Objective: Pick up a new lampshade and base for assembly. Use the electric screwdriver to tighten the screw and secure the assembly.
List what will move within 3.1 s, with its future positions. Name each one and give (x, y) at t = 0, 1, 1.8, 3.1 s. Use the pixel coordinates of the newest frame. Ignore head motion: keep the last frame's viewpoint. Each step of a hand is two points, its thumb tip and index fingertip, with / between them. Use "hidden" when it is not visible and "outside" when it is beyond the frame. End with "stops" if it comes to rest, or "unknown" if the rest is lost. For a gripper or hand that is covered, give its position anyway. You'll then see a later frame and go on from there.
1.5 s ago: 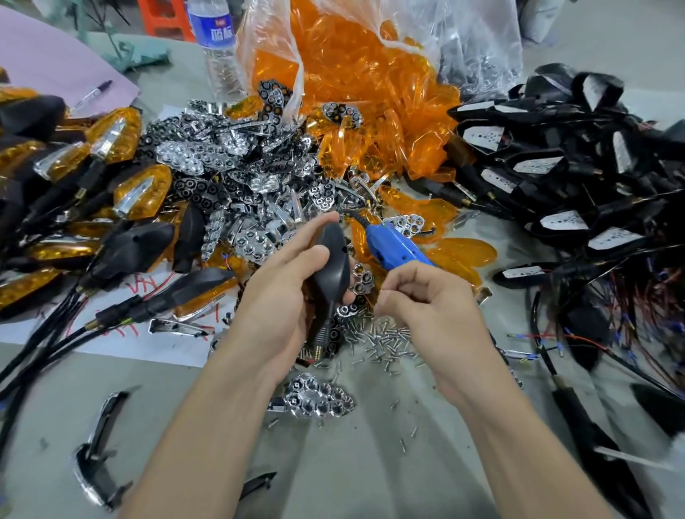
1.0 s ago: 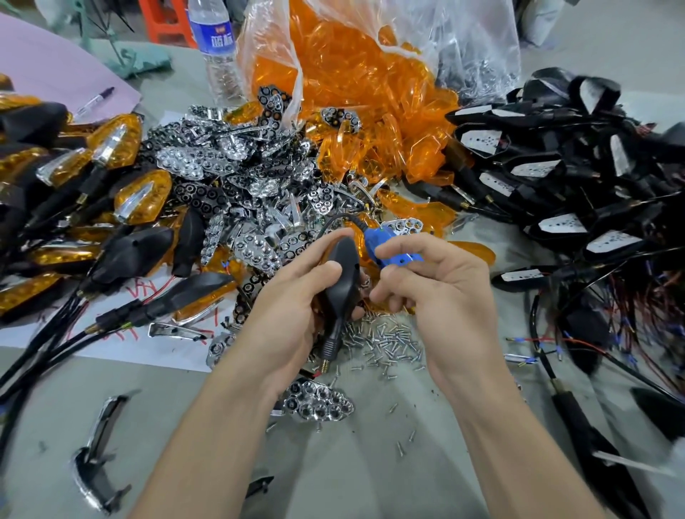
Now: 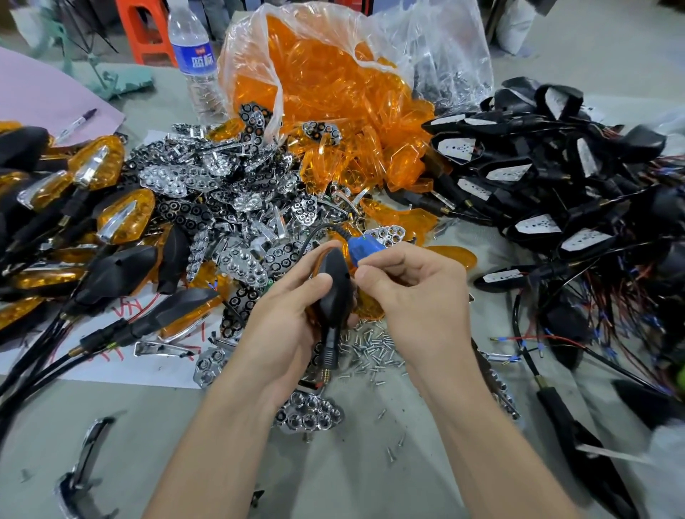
black turn signal light with amber lens: (333, 295) (338, 309) (338, 302) (295, 301)
blue electric screwdriver: (367, 248) (367, 248) (411, 278) (493, 232)
left hand: (329, 280)/(345, 247) (340, 299)/(353, 261) (330, 281)/(353, 273) (284, 285)/(297, 281)
right hand: (358, 274)/(355, 272) (342, 307)/(364, 296) (415, 280)/(433, 287) (418, 251)/(456, 213)

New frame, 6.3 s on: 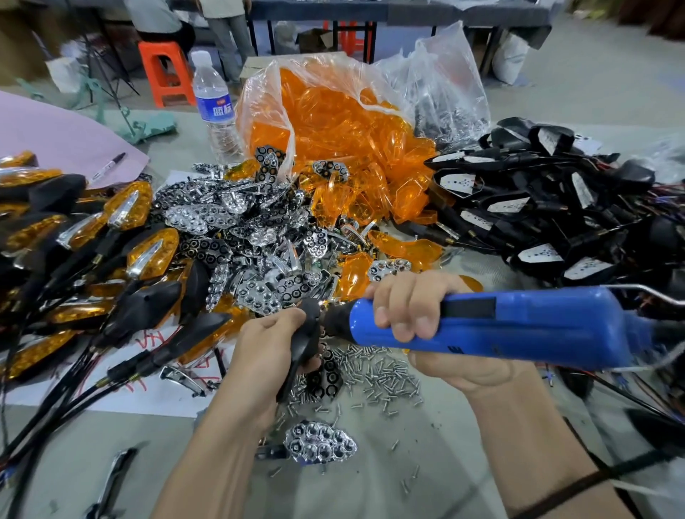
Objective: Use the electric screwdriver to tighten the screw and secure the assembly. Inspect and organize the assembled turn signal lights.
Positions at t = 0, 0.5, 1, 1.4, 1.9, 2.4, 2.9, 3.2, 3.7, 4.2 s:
black turn signal light with amber lens: (305, 338) (317, 334) (284, 304) (330, 290) (337, 288) (338, 288) (354, 295) (355, 294) (354, 294) (359, 298)
blue electric screwdriver: hidden hidden (502, 286) (438, 324) (431, 319) (420, 302) (403, 276) stops
left hand: (301, 314)/(321, 334) (314, 306)/(331, 327) (283, 284)/(288, 280) (356, 317)/(340, 256) (359, 314)/(353, 254) (368, 312)/(359, 255) (365, 319)/(359, 259) (364, 317)/(363, 260) (361, 299)/(362, 252) (360, 302)/(366, 264)

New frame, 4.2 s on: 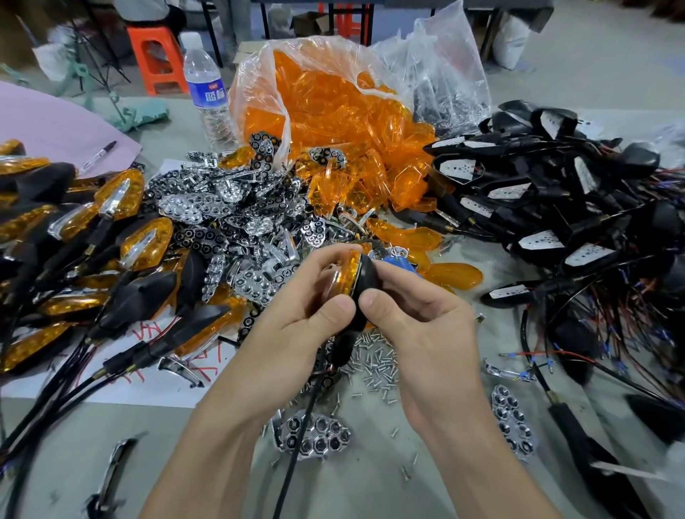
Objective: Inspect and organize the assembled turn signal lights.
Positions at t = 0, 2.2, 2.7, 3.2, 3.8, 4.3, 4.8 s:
black turn signal light with amber lens: (354, 285) (360, 285) (353, 287) (345, 290) (330, 310) (347, 294) (351, 311)
left hand: (355, 289)/(361, 251) (333, 286)/(345, 257) (354, 286)/(364, 264) (350, 303)/(376, 276) (321, 281)/(358, 256) (367, 302)/(365, 260) (371, 342)/(362, 271)

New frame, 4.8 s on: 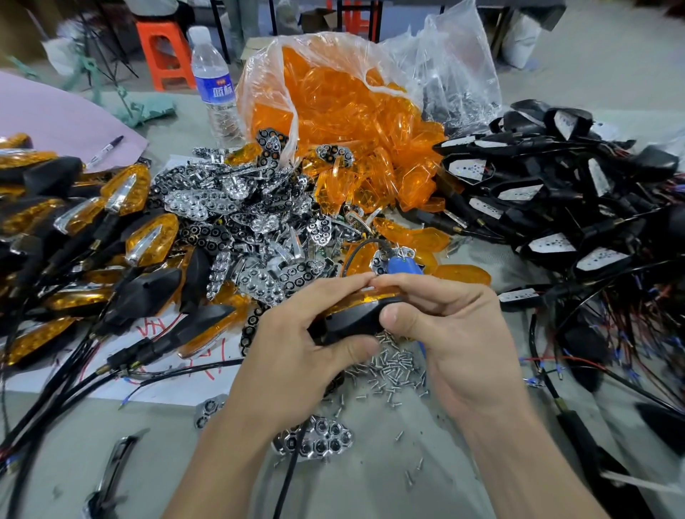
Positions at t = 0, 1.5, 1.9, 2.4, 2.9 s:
black turn signal light with amber lens: (360, 315) (363, 309) (366, 304) (375, 317) (357, 300)
left hand: (379, 346)/(372, 274) (365, 342)/(358, 274) (356, 334)/(356, 276) (359, 335)/(361, 280) (326, 315)/(346, 258)
right hand: (379, 317)/(375, 280) (365, 344)/(364, 281) (358, 331)/(376, 264) (360, 344)/(369, 278) (352, 328)/(337, 262)

